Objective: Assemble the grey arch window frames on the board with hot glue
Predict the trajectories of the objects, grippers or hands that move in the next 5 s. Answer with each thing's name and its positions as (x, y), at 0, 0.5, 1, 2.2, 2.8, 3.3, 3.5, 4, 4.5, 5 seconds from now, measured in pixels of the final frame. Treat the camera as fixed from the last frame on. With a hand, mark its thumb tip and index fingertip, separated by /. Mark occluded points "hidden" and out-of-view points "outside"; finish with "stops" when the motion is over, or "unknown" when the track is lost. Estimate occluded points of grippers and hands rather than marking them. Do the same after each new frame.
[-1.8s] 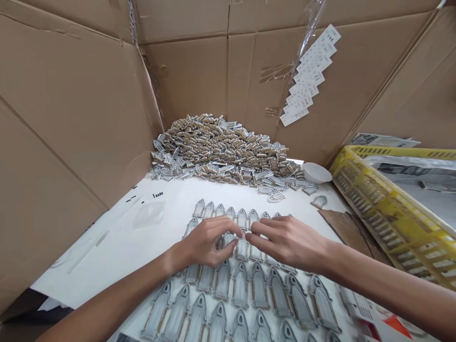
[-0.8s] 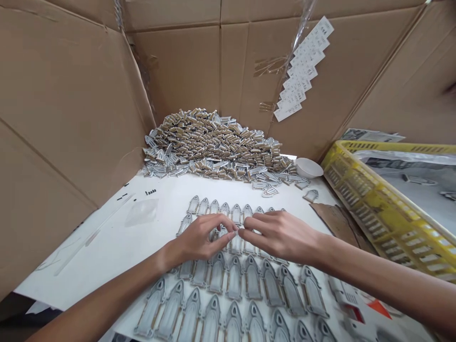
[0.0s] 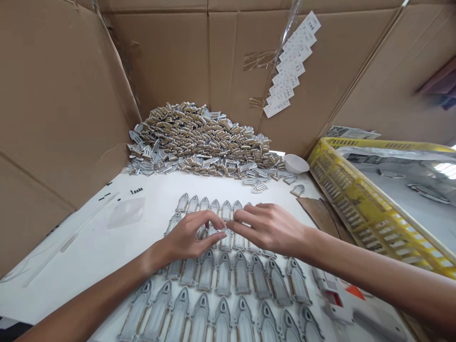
right hand: (239, 225)/(234, 226) (239, 224)/(238, 228) (238, 226)/(241, 232) (237, 225)/(240, 231) (238, 225)/(241, 231) (238, 225)/(240, 230) (238, 225)/(240, 230) (238, 225)/(239, 230) (238, 225)/(236, 228) (239, 225)/(234, 227)

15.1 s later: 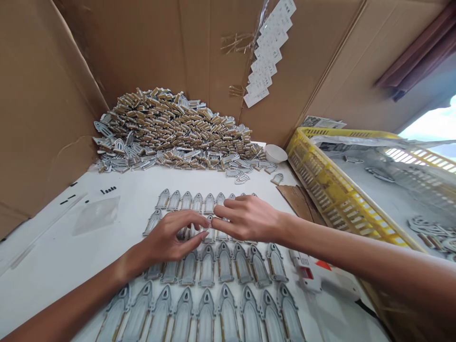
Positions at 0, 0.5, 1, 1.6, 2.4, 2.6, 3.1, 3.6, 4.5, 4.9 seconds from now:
small translucent plastic film pane: (209, 227) (206, 225) (205, 223) (202, 224) (202, 229) (202, 229) (200, 230) (201, 230) (207, 225) (208, 218)
left hand: (203, 232)/(206, 229) (202, 231)/(204, 229) (201, 229)/(203, 227) (201, 229)/(204, 224) (201, 231)/(206, 227) (201, 232)/(205, 227) (202, 235)/(205, 232) (202, 233)/(206, 231) (200, 229)/(203, 229) (198, 221)/(203, 220)
right hand: (218, 221)/(216, 223) (215, 221)/(216, 224) (214, 219)/(218, 224) (213, 224)/(217, 226) (213, 231)/(219, 231) (213, 230)/(220, 231) (214, 232)/(221, 233) (215, 230)/(220, 231) (216, 226)/(221, 229) (216, 223)/(221, 228)

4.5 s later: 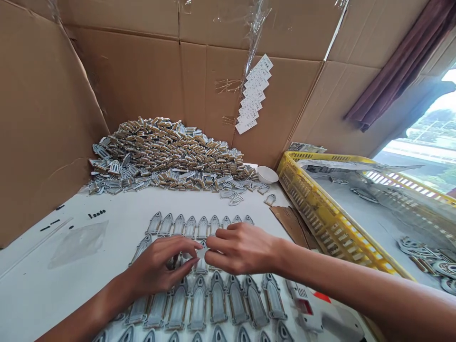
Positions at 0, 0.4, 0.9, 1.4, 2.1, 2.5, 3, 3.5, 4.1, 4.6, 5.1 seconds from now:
small translucent plastic film pane: (200, 253) (202, 245) (201, 242) (195, 234) (194, 241) (196, 245) stops
left hand: (193, 257)/(196, 257) (191, 248)/(197, 247) (189, 245)/(197, 242) (184, 241)/(194, 238) (184, 240)/(193, 241) (188, 245)/(196, 243) stops
right hand: (210, 255)/(215, 257) (210, 251)/(215, 256) (210, 254)/(216, 258) (214, 235)/(223, 238) (216, 229)/(221, 234) (211, 252)/(201, 253) (214, 232)/(206, 233) (218, 226)/(210, 226) (217, 229)/(209, 229) (209, 245)/(201, 245) (202, 259)/(195, 260)

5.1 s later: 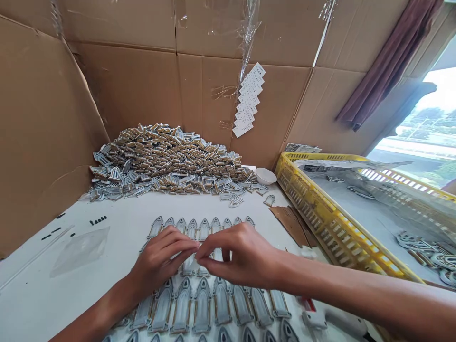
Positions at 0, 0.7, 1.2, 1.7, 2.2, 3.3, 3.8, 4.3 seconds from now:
small translucent plastic film pane: (198, 249) (199, 248) (197, 248) (203, 245) (201, 247) (202, 244) (204, 239) (204, 238)
right hand: (205, 259)/(198, 261) (209, 248)/(202, 249) (206, 255)/(199, 255) (212, 241)/(205, 241) (217, 230)/(211, 231) (212, 240)/(206, 241) (214, 236)/(209, 238) (213, 236)/(207, 237)

